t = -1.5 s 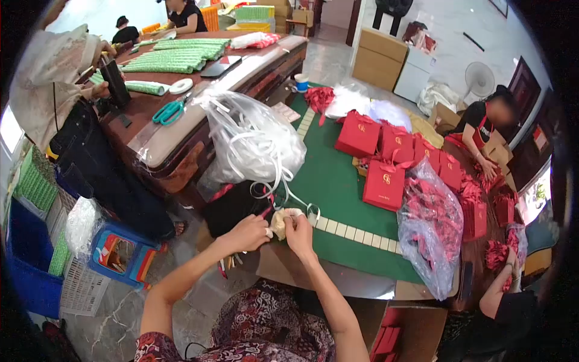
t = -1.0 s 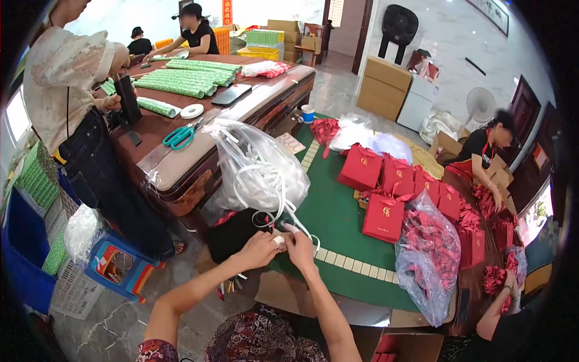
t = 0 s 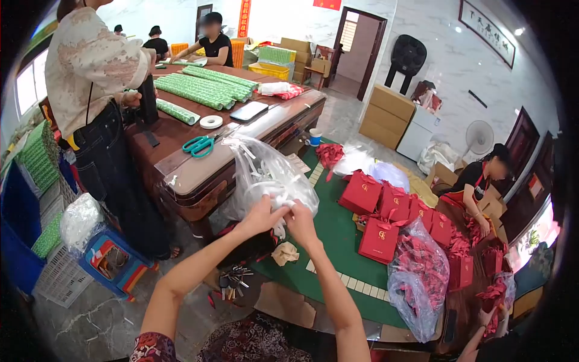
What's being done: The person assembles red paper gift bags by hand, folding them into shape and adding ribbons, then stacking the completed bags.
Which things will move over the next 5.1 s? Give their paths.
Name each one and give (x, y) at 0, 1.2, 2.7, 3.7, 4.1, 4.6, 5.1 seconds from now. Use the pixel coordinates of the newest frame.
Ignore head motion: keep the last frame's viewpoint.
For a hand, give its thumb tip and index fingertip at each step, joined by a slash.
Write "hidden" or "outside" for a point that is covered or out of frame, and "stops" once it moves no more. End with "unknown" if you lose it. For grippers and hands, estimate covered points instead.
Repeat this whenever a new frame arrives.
left hand: (283, 209)/(272, 198) (275, 205)/(275, 195) (280, 158)/(281, 162) (281, 180)/(279, 174) (300, 181)/(294, 170) (275, 204)/(274, 201) (293, 272)/(300, 263)
right hand: (282, 211)/(283, 206) (279, 199)/(281, 200) (316, 199)/(327, 191) (312, 182)/(310, 183) (315, 185)/(313, 184) (295, 210)/(294, 204) (345, 317)/(347, 310)

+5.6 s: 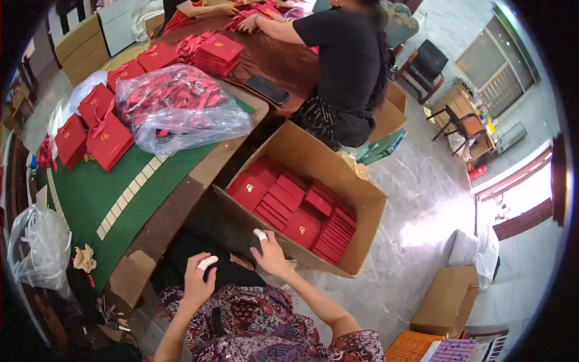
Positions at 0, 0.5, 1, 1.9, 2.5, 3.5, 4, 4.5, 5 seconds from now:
stack of flat red gift bags: (318, 202) (318, 202) (321, 197) (325, 191) (316, 196) stops
left hand: (214, 270)/(213, 260) (283, 245)/(283, 226) (273, 250)/(280, 234) (229, 207)/(223, 184) (185, 195)/(173, 179) unknown
right hand: (254, 247)/(257, 231) (311, 214)/(318, 202) (322, 202)/(325, 192) (326, 198)/(332, 186) (311, 216)/(319, 189) (318, 208)/(319, 189) (314, 207)/(307, 191) (308, 200)/(305, 190) (312, 200)/(309, 184)

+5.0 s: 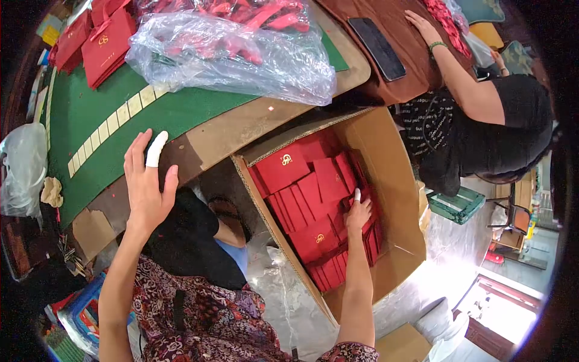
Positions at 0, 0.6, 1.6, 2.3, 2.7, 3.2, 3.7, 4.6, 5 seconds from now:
stack of flat red gift bags: (361, 208) (360, 208) (363, 210) (364, 206) (366, 204) (377, 220) (169, 270) (74, 218) (77, 223)
right hand: (350, 207)/(358, 189) (353, 210)/(360, 187) (352, 199)/(362, 187) (358, 194)/(362, 190) (364, 193)/(365, 194) (379, 219)/(392, 203) (208, 309)/(208, 278) (73, 222)/(89, 181) (66, 188)/(76, 185)

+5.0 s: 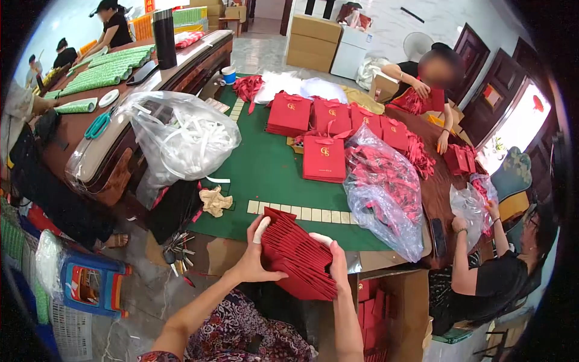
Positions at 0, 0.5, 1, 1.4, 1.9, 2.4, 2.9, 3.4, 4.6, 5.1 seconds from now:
stack of flat red gift bags: (297, 256) (293, 247) (285, 244) (288, 249) (287, 247) (284, 249) (286, 246) (286, 247) (286, 243) (286, 242)
left hand: (286, 275)/(268, 219) (287, 261)/(247, 204) (273, 263)/(240, 207) unknown
right hand: (332, 240)/(310, 237) (330, 229)/(305, 229) (323, 224)/(296, 228) (334, 243)/(316, 235) (332, 231)/(315, 229) (355, 223)/(341, 212) (314, 223)/(298, 223) (339, 273)/(332, 258) (299, 276)/(321, 258) (304, 280)/(316, 271)

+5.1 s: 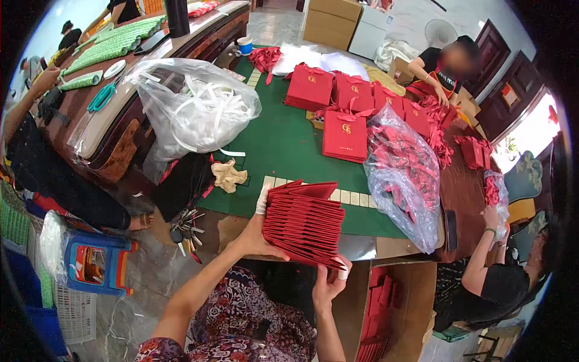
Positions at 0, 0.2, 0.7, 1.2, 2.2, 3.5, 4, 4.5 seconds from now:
stack of flat red gift bags: (304, 224) (304, 224) (304, 221) (303, 215) (302, 220) (297, 211) (284, 198) (279, 174)
left hand: (289, 261)/(264, 185) (288, 257)/(265, 184) (291, 244)/(276, 188) (291, 248)/(275, 189) (289, 252)/(275, 190) (283, 234)/(273, 186) (274, 203)/(261, 191) (272, 178)/(267, 174)
right hand: (319, 264)/(333, 256) (333, 267)/(343, 260) (337, 274)/(326, 257) (301, 249)/(299, 237) (317, 251)/(342, 237) (292, 230)/(308, 204) (316, 216)/(326, 197) (293, 173)/(305, 161)

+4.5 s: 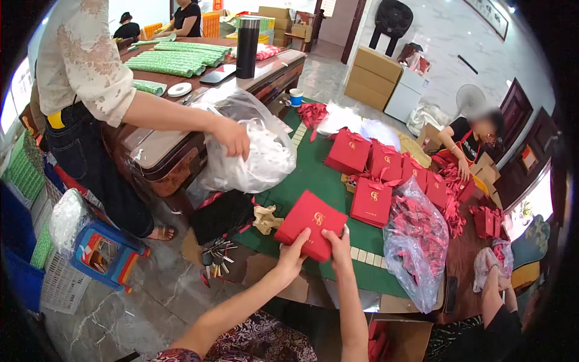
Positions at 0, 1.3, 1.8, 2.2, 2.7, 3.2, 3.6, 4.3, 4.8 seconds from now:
stack of flat red gift bags: (310, 226) (296, 215) (297, 204) stops
flat red gift bag with gold logo: hidden (305, 201) (337, 209) (325, 268) (321, 271) (324, 267) (316, 270) (315, 267) (323, 266)
left hand: (307, 230)/(302, 225) (287, 222)/(283, 223) (281, 260)/(282, 249) (281, 266)/(283, 259) (289, 277)/(291, 271) (285, 274)/(293, 266) (282, 275)/(285, 268) (280, 277)/(283, 264) (285, 277)/(292, 261)
right hand: (325, 229)/(335, 220) (315, 205)/(324, 206) (357, 218)/(354, 215) (348, 270)/(347, 267) (347, 281)/(353, 275) (346, 285)/(350, 279) (340, 288)/(343, 277) (338, 287)/(345, 277) (343, 285)/(348, 278)

